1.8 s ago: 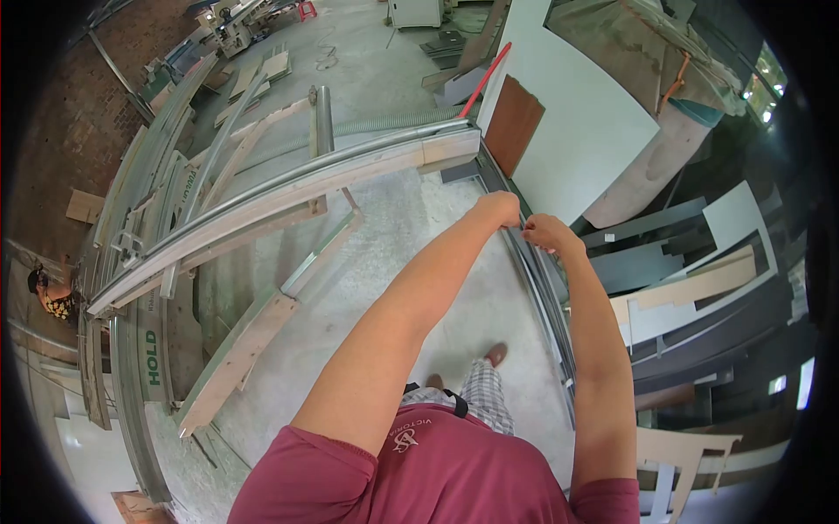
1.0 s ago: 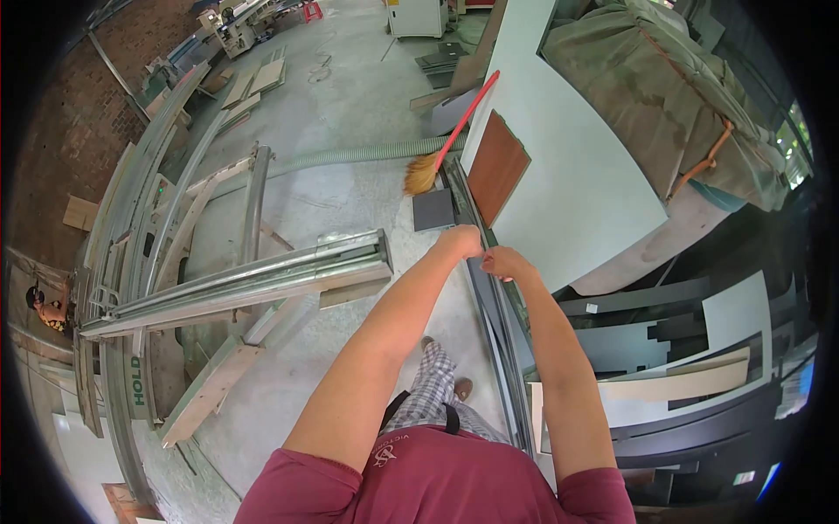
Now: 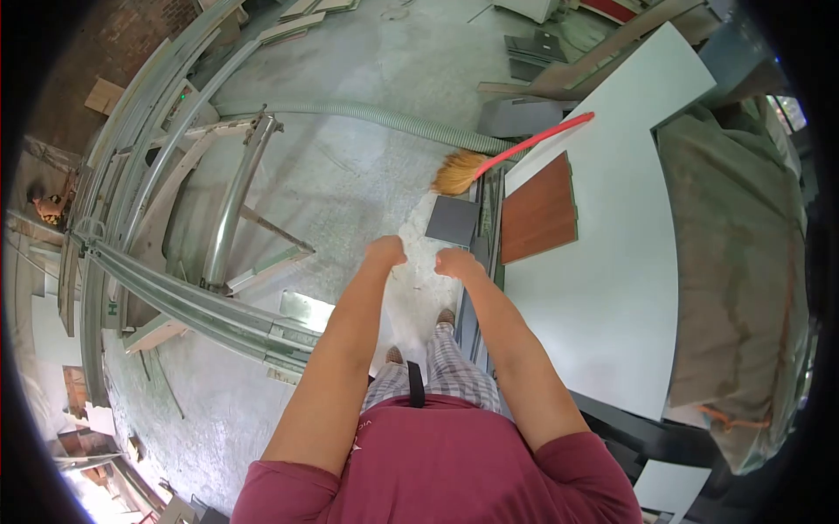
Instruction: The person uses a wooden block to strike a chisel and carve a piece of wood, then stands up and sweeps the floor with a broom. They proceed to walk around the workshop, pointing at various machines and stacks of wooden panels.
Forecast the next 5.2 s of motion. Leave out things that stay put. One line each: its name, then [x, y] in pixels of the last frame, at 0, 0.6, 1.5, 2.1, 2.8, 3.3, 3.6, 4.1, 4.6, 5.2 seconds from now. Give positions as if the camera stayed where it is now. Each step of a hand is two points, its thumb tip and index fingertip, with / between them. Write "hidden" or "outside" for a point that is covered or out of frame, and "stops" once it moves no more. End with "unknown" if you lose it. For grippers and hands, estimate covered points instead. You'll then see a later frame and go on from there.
straw broom with red handle: [507, 153] [507, 153] [507, 153] [507, 153] [507, 153] [507, 153] [507, 153] [518, 156] [519, 163] [506, 184]
left hand: [398, 258]/[394, 252] [394, 227]/[389, 224] [373, 150]/[371, 152] [361, 111]/[360, 114] [360, 90]/[355, 93] [402, 50]/[397, 52] [419, 50]/[415, 52] [386, 53]/[381, 54] [365, 65]/[359, 69] [366, 69]/[361, 73]
right hand: [441, 269]/[446, 268] [452, 228]/[452, 228] [404, 140]/[405, 141] [379, 106]/[379, 106] [379, 90]/[379, 92] [411, 58]/[411, 60] [433, 58]/[434, 61] [559, 99]/[561, 97] [571, 113]/[574, 114] [540, 142]/[544, 145]

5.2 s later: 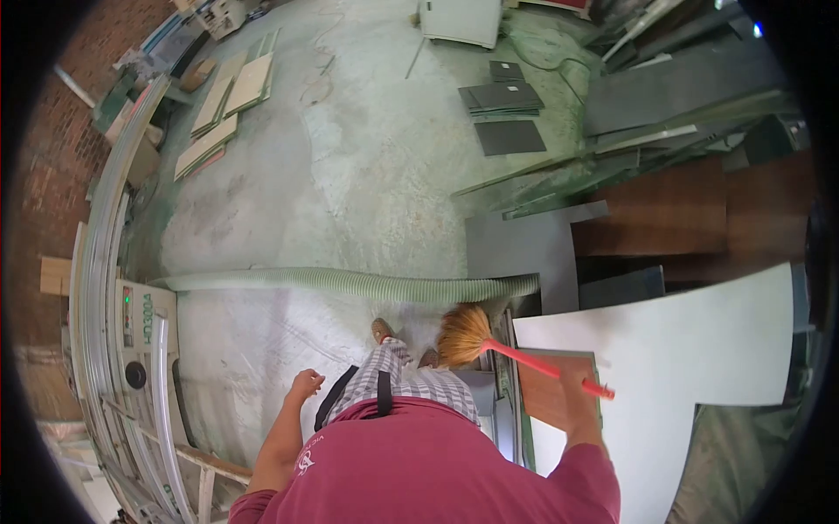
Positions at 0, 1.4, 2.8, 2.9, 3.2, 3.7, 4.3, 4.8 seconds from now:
straw broom with red handle: [519, 356] [464, 335] [389, 144] [390, 135] [448, 126] [533, 119] [544, 131] [552, 144]
left hand: [324, 378]/[320, 381] [286, 313]/[287, 320] [318, 141]/[315, 147] [327, 134]/[325, 140] [344, 129]/[340, 134] [348, 88]/[346, 93] [374, 101]/[371, 108] [374, 115]/[372, 123]
right hand: [564, 376]/[568, 372] [453, 385]/[458, 389] [410, 136]/[407, 143] [413, 126]/[411, 134] [492, 133]/[492, 128] [560, 114]/[561, 116] [590, 142]/[591, 140] [574, 146]/[577, 145]

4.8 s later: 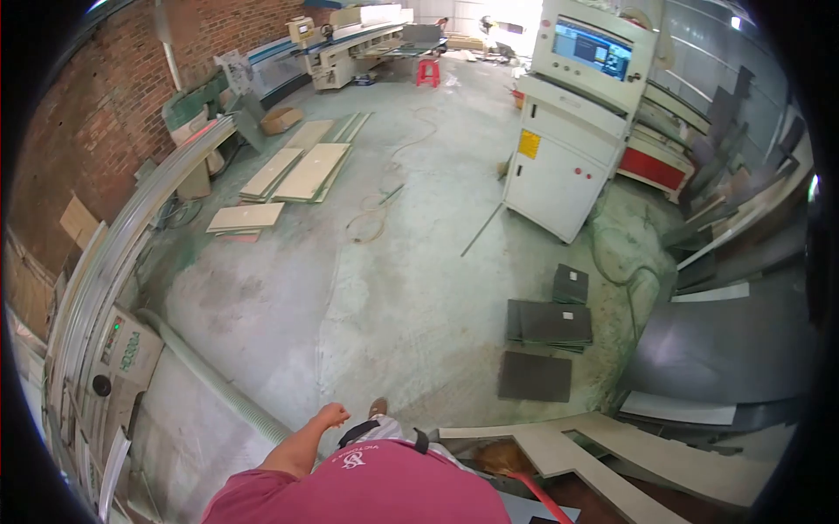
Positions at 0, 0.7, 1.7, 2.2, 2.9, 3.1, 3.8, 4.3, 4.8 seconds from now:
straw broom with red handle: [537, 491] [562, 501] stops
left hand: [349, 416]/[344, 421] [352, 395]/[348, 399] [225, 329]/[224, 327] [236, 395]/[233, 396] [245, 387]/[244, 391] [245, 367]/[244, 369] [264, 309]/[262, 316] [233, 271]/[232, 277] [228, 190]/[228, 192]
right hand: [557, 503]/[565, 496] [422, 384]/[426, 374] [273, 286]/[274, 284] [262, 312]/[263, 312] [273, 308]/[276, 307] [292, 290]/[294, 290] [316, 245]/[317, 247] [280, 225]/[282, 227] [225, 189]/[226, 189]

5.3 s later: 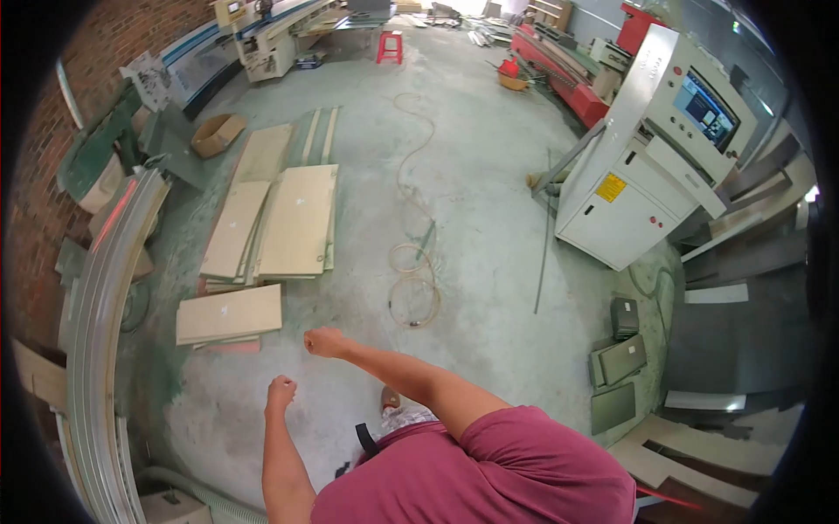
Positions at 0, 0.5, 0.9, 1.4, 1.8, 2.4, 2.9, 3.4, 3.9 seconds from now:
left hand: [296, 384]/[294, 387] [325, 288]/[322, 291] [327, 233]/[324, 238] [360, 130]/[357, 133] [361, 129]/[356, 131] [387, 108]/[383, 111] [377, 84]/[375, 87] [357, 78]/[356, 81] [368, 63]/[366, 66]
right hand: [314, 349]/[312, 349] [361, 256]/[360, 255] [373, 202]/[374, 204] [371, 128]/[373, 130] [389, 109]/[390, 113] [414, 96]/[414, 100] [403, 88]/[405, 91] [381, 67]/[382, 69] [392, 57]/[393, 60]

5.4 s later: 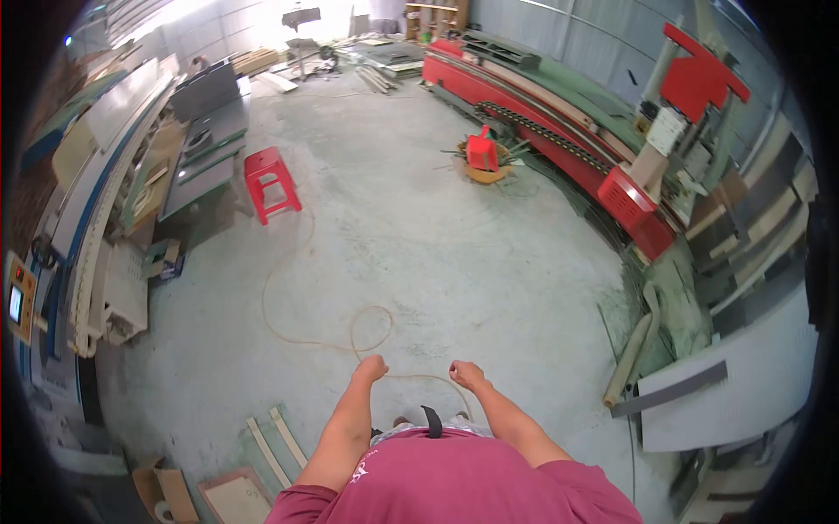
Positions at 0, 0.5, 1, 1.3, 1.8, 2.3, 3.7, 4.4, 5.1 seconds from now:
left hand: [384, 368]/[381, 366] [457, 331]/[451, 330] [460, 352]/[452, 350] [533, 376]/[527, 375] [609, 419]/[604, 414] [540, 441]/[537, 434] outside outside unknown
right hand: [452, 372]/[453, 371] [473, 315]/[472, 314] [503, 343]/[500, 342] [572, 370]/[568, 368] [624, 411]/[622, 409] [562, 476]/[559, 475] unknown

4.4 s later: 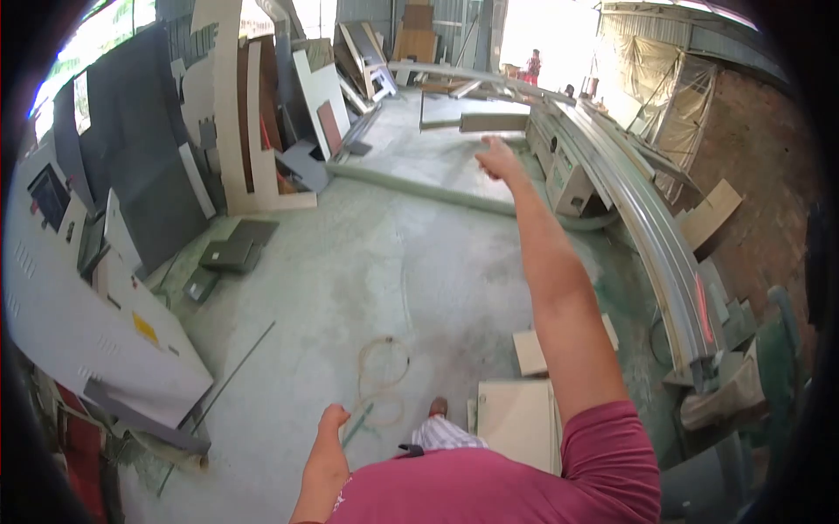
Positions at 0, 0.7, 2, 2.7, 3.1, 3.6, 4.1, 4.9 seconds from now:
left hand: [350, 412]/[344, 416] [417, 265]/[412, 268] [402, 177]/[399, 181] [405, 176]/[402, 179] [416, 177]/[413, 180] [461, 178]/[458, 180] [484, 178]/[483, 179] [466, 167]/[463, 169]
right hand: [479, 158]/[482, 141] [487, 108]/[489, 97] [471, 58]/[477, 52] [476, 67]/[480, 67] [494, 91]/[496, 91] [482, 182]/[484, 182] [495, 187]/[497, 188] [466, 181]/[465, 183]

